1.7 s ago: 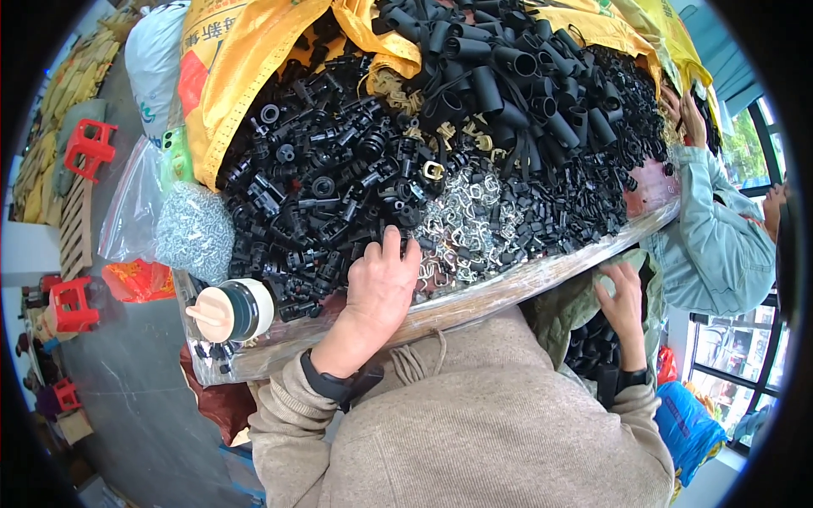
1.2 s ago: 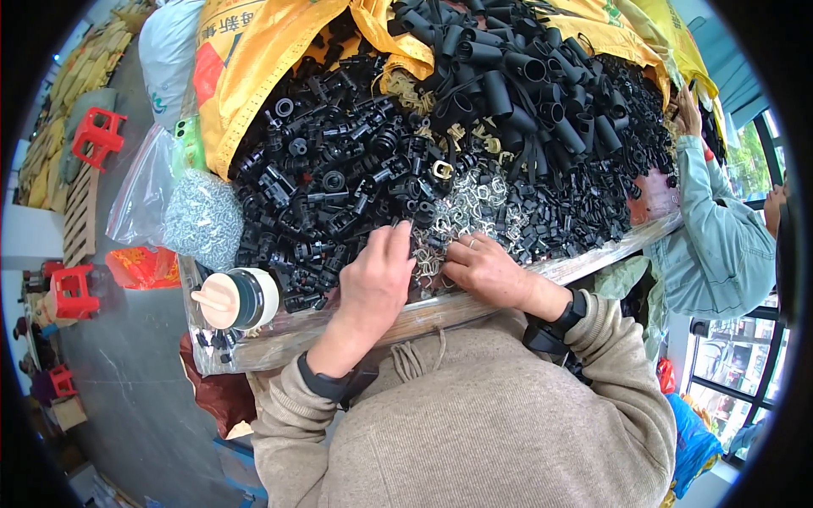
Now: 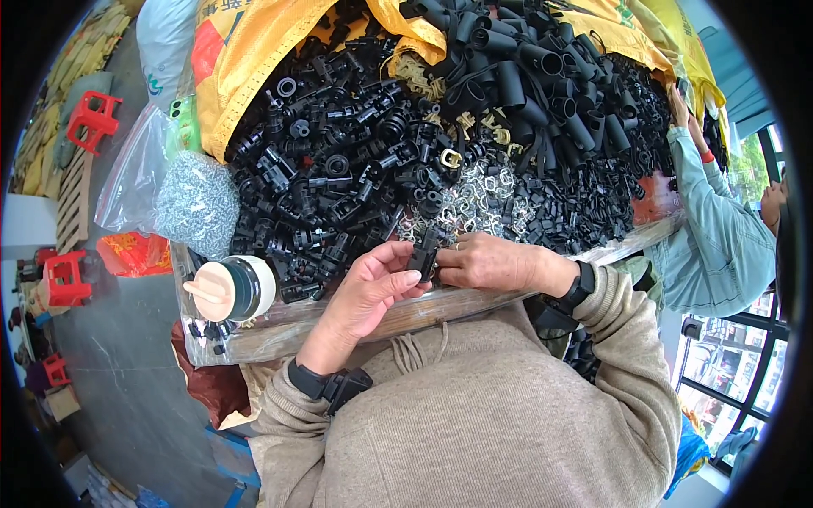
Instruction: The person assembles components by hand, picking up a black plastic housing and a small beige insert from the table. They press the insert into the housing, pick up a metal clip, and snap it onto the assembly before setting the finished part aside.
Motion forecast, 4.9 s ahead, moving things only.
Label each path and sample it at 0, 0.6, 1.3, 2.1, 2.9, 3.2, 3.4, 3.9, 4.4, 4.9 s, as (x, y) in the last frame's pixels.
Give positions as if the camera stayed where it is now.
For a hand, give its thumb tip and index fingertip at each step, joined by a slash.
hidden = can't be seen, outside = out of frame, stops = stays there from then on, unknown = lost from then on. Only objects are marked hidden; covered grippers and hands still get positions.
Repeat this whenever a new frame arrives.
black plastic housing: hidden (424, 252) (413, 263) (437, 258) (447, 264) (445, 254) (442, 250) (441, 246) (439, 243) (432, 240)
silver metal clip: hidden hidden hidden hidden hidden hidden hidden (483, 213) (455, 252) (463, 248)
right hand: (461, 280)/(452, 274) (454, 281)/(447, 277) (451, 274)/(439, 252) (465, 277)/(461, 265) (456, 285)/(469, 281) (452, 275)/(467, 271) (486, 228)/(492, 227) (491, 212)/(483, 215) (464, 246)/(454, 250) (469, 249)/(469, 256)

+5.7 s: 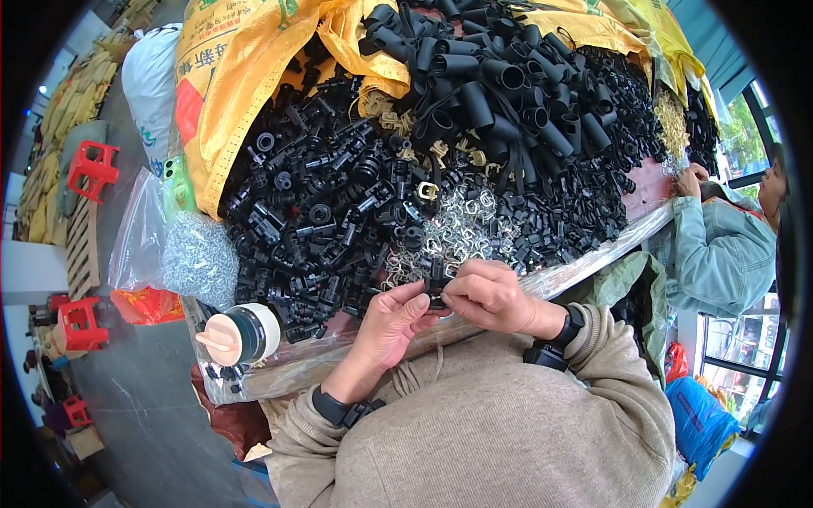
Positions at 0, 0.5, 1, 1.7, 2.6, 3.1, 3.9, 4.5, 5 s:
black plastic housing: (434, 283) (435, 283) (431, 283) (417, 276) (424, 282) (410, 283) (422, 278) (436, 260) (433, 260)
beige plastic insert: (428, 190) (428, 190) (427, 185) (435, 275) (429, 297) (410, 291) (421, 289) (438, 269) (432, 268)
small black plastic button: hidden hidden hidden hidden hidden hidden (497, 234) (458, 271) (449, 276)
left hand: (421, 296)/(432, 283) (425, 297)/(436, 285) (425, 297)/(436, 285) (408, 292)/(419, 272) (414, 300)/(421, 285) (394, 290)/(412, 284) (408, 290)/(420, 281) (423, 271)/(436, 260) (418, 271)/(433, 263)
right hand: (448, 298)/(453, 292) (443, 301)/(451, 293) (435, 195)/(442, 187) (443, 275)/(442, 282) (444, 293)/(446, 282) (520, 221)/(527, 214) (494, 237)/(500, 231) (468, 266)/(466, 265) (461, 270)/(456, 277)

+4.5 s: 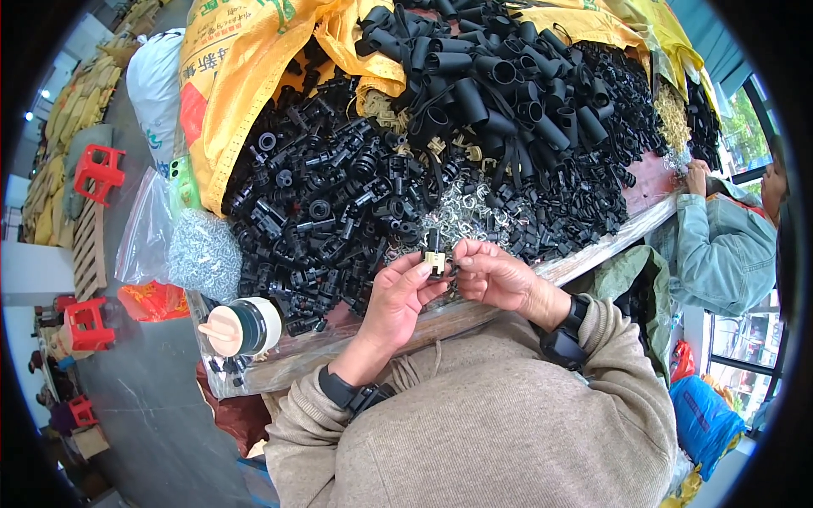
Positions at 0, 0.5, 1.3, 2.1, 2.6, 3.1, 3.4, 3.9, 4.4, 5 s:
black plastic housing: (433, 253) (430, 254) (446, 267) (442, 273) (442, 261) (446, 266) (446, 272) stops
beige plastic insert: (434, 262) (429, 261) (442, 277) (439, 272) (441, 268) (438, 271) (437, 275) stops
black tube sleeve with strap: hidden hidden hidden hidden hidden (546, 167) (550, 188) (467, 283) (465, 277) (471, 267)
left hand: (420, 264)/(434, 254) (416, 264)/(431, 256) (434, 278)/(445, 272) (439, 277)/(449, 276) (436, 272)/(447, 265) (437, 278)/(440, 259) (437, 280)/(442, 258) (440, 282)/(447, 269) (432, 277)/(444, 267) (440, 280)/(445, 266)
right hand: (465, 258)/(463, 258) (457, 263)/(454, 270) (459, 265)/(466, 265) (456, 266)/(460, 261) (524, 169)/(532, 155) (563, 173)/(553, 159) (570, 185)/(551, 176) (458, 291)/(444, 263) (473, 266)/(466, 242) (482, 241)/(471, 234)

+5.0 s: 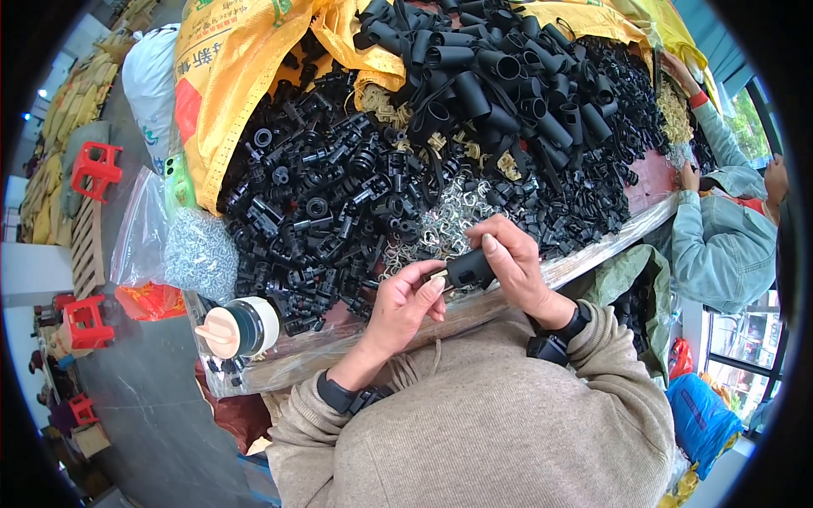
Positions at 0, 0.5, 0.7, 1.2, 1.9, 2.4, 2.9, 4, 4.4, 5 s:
black tube sleeve with strap: (471, 268) (461, 274) (459, 274) (465, 295) (442, 286) (449, 287) (442, 304) (567, 277) hidden hidden
black plastic housing: hidden hidden hidden hidden hidden hidden hidden hidden (429, 219) (417, 267)
left hand: (439, 281)/(445, 266) (432, 277)/(439, 267) (428, 275)/(436, 266) (434, 281)/(431, 259) (440, 294)/(432, 259) (440, 292)/(434, 258) (404, 240)/(421, 227) (444, 244)/(438, 200) (439, 247)/(437, 229) (429, 273)/(421, 258)
right hand: (483, 242)/(471, 234) (467, 266)/(454, 241) (464, 273)/(449, 241) (482, 338)/(421, 274) (444, 328)/(404, 258) (443, 317)/(424, 279) (459, 328)/(418, 282) (582, 300)/(548, 263) (609, 276)/(616, 264) (460, 246)/(463, 238)

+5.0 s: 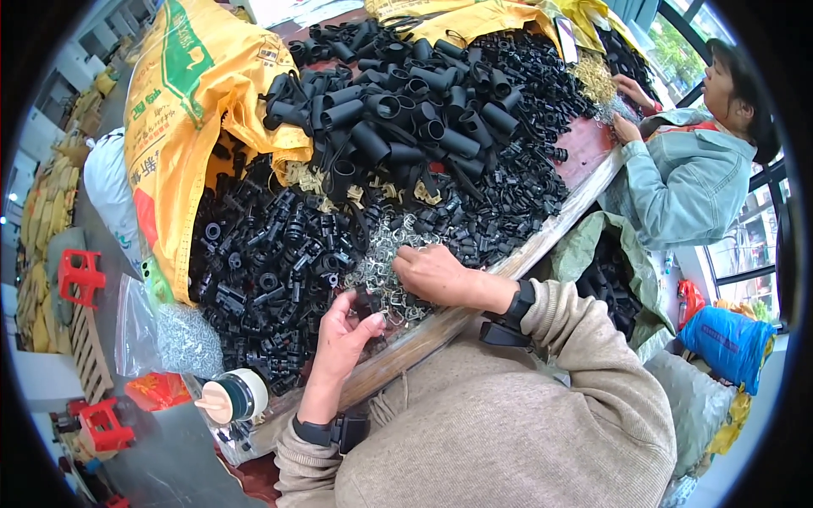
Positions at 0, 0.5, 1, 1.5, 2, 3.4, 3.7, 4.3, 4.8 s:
black plastic housing: (366, 309) (371, 319) (371, 308) (376, 306) (358, 302) (376, 297) (385, 299) (392, 296) (390, 294)
left hand: (377, 311)/(368, 300) (386, 319)/(381, 317) (393, 306)/(390, 296) (396, 299)/(391, 294) (382, 292)/(382, 295) (366, 303)/(371, 289) (376, 304)/(381, 291) (381, 307)/(388, 296) (388, 310)/(392, 296)
right hand: (407, 278)/(407, 270) (409, 281)/(409, 274) (400, 280)/(403, 284) (396, 292)/(395, 299) (393, 301)/(392, 292) (392, 315)/(395, 305) (399, 317)/(398, 308) (401, 308)/(400, 302) (400, 306)/(402, 300)

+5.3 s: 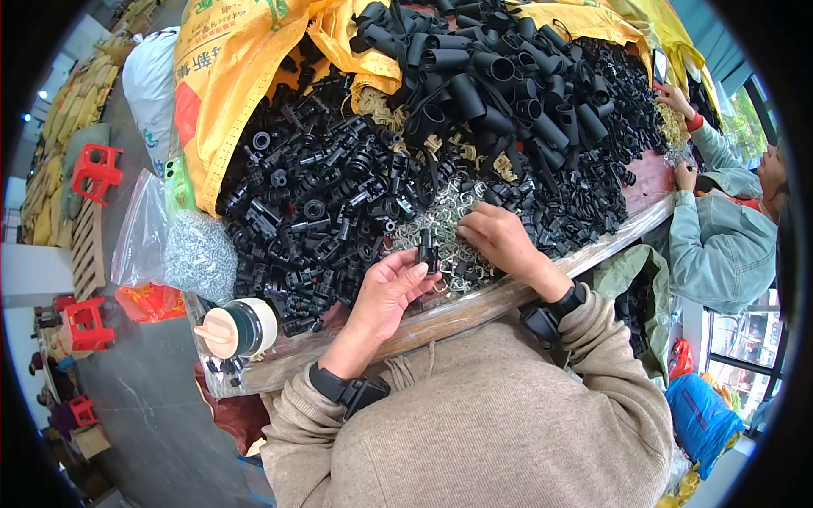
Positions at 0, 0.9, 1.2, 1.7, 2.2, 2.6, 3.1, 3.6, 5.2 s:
right hand: (463, 233)/(466, 226) (455, 246)/(444, 265) (447, 259)/(441, 271) (449, 255)/(455, 257) (457, 258)/(462, 258) (453, 271)/(457, 266) (452, 280)/(462, 276) (460, 256)/(466, 246) (503, 180)/(509, 171)

